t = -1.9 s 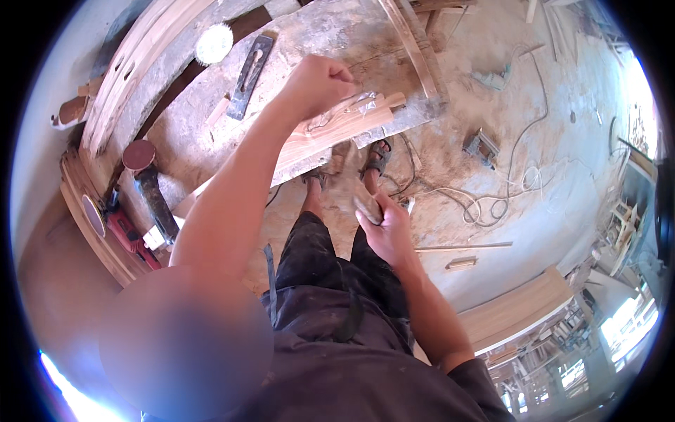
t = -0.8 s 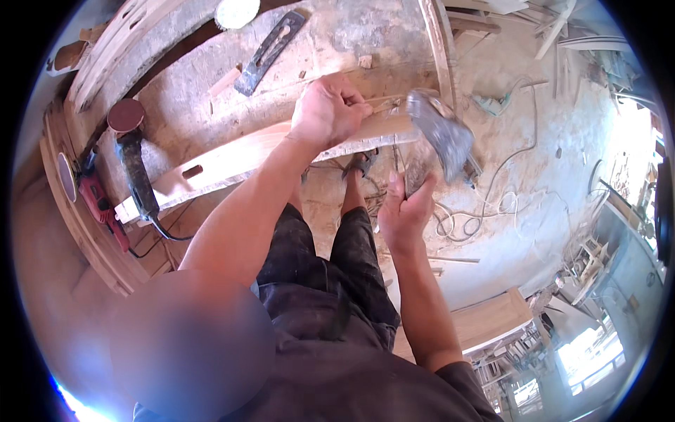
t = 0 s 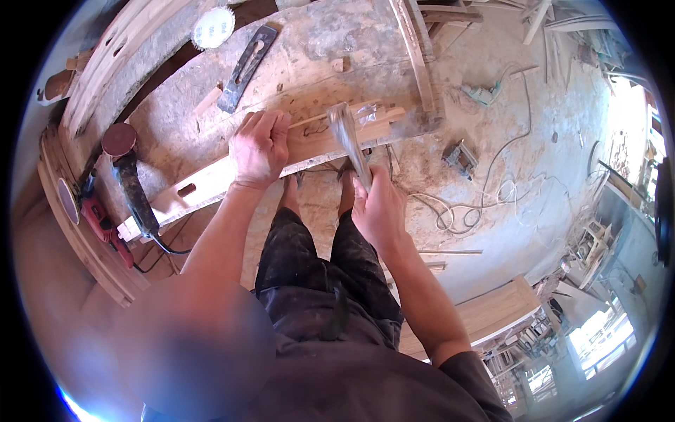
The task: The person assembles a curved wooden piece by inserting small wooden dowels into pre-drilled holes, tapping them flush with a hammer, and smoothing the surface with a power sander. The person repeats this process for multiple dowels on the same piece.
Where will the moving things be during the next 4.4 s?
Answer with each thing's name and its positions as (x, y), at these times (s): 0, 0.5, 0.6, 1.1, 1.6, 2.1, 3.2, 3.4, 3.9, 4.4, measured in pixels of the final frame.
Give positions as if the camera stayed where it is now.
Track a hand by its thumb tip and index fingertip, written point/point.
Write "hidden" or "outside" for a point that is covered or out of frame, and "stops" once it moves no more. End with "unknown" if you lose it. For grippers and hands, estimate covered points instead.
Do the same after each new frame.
hatchet-style hammer with wooden handle: (352, 151) (354, 158) (369, 170) (329, 184) (336, 164) (350, 154) (440, 150) (445, 142) (424, 148) (405, 86)
left hand: (285, 116)/(282, 120) (284, 117)/(279, 122) (285, 116)/(280, 122) (304, 94)/(302, 95) (276, 91)/(283, 102) (271, 89)/(284, 102) (353, 115)/(345, 106) (351, 116)/(343, 106) (341, 115)/(342, 108) (343, 116)/(342, 110)
right hand: (359, 186)/(367, 176) (360, 191)/(369, 180) (361, 199)/(371, 187) (352, 207)/(361, 179) (352, 199)/(362, 169) (359, 192)/(372, 163) (447, 139)/(425, 146) (447, 134)/(424, 143) (427, 145)/(408, 153) (403, 111)/(408, 99)

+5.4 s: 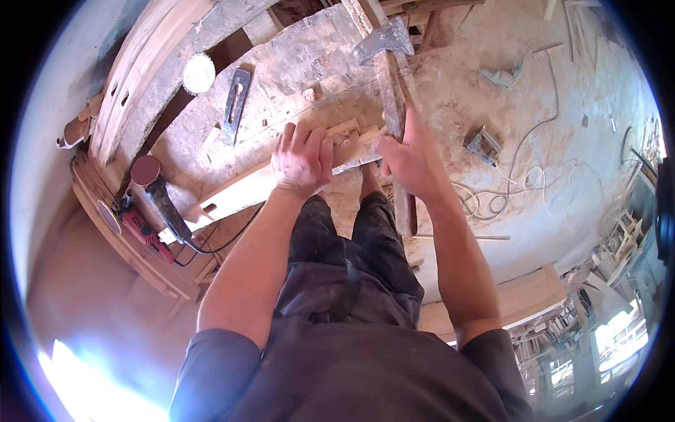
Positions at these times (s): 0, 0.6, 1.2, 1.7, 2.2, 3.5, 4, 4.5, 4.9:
hatchet-style hammer with wooden handle: (393, 111) (404, 137) (366, 154) (388, 171) (389, 167) (377, 160) (393, 191) (398, 175) (396, 172)
right hand: (380, 138)/(389, 125) (385, 162)/(393, 152) (359, 196)/(375, 174) (376, 210)/(400, 183) (377, 204)/(391, 177) (374, 204)/(390, 181) (384, 229)/(396, 209) (383, 227)/(394, 208) (383, 210)/(396, 190)

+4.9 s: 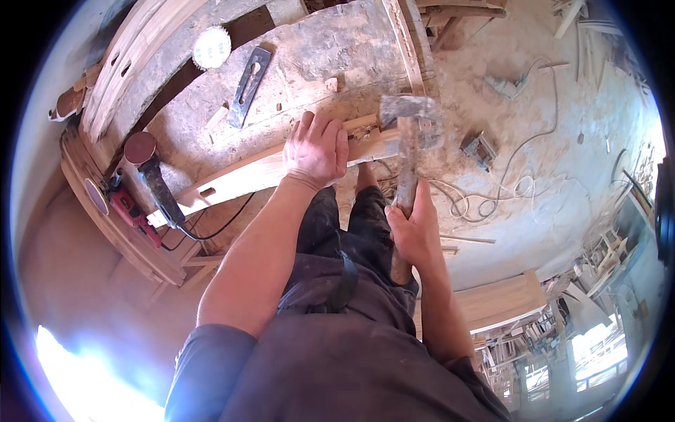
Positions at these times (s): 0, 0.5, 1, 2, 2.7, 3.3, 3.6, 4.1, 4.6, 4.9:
hatchet-style hammer with wooden handle: (407, 169) (389, 62) (411, 62) (408, 51) (419, 69) (404, 169) (359, 179) (319, 179) (361, 168) (353, 159)
slotted metal plane blade: (249, 88) (249, 88) (249, 88) (249, 88) (259, 70) (173, 130) (191, 121) (206, 123) (195, 87) (185, 125)
left hand: (339, 133)/(340, 124) (329, 126)/(330, 125) (150, 186)/(134, 189) (229, 122)/(229, 112) (255, 84)/(254, 74) (184, 127)/(181, 131) (197, 119)/(196, 123) (205, 124)/(204, 123) (205, 113)/(200, 106) (198, 163)/(186, 153)
right hand: (393, 206)/(406, 187) (426, 110)/(430, 94) (386, 181)/(387, 172) (429, 89)/(437, 66) (424, 135)/(431, 129) (376, 191)/(383, 195) (336, 203)/(345, 209) (309, 208)/(321, 202) (354, 202)/(365, 209) (354, 198)/(365, 200)

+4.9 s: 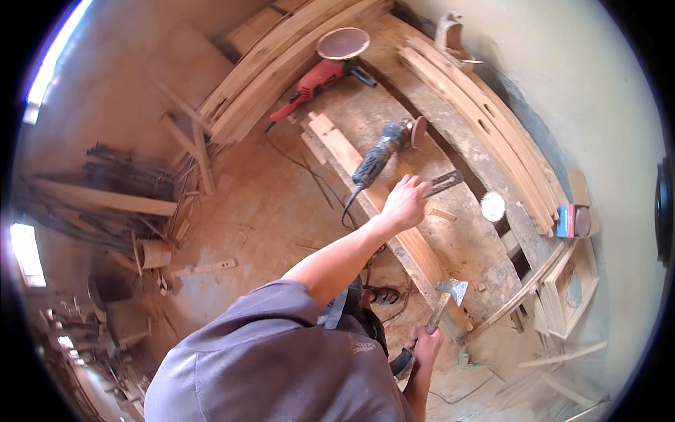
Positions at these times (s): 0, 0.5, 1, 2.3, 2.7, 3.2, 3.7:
hatchet-style hammer with wooden handle: (439, 311) (433, 269) (442, 291) (399, 272) (347, 298) (265, 305) (270, 287)
left hand: (417, 203)/(424, 191) (293, 258)/(295, 251) (224, 95)/(226, 96) (226, 65)/(233, 66) (274, 59)/(282, 67) (294, 231)/(299, 228) (293, 224)/(295, 220)
right hand: (418, 324)/(419, 330) (418, 287)/(420, 290) (427, 283)/(433, 284) (384, 279)/(382, 282) (332, 294)/(331, 299) (265, 296)/(262, 296) (269, 281)/(268, 282)

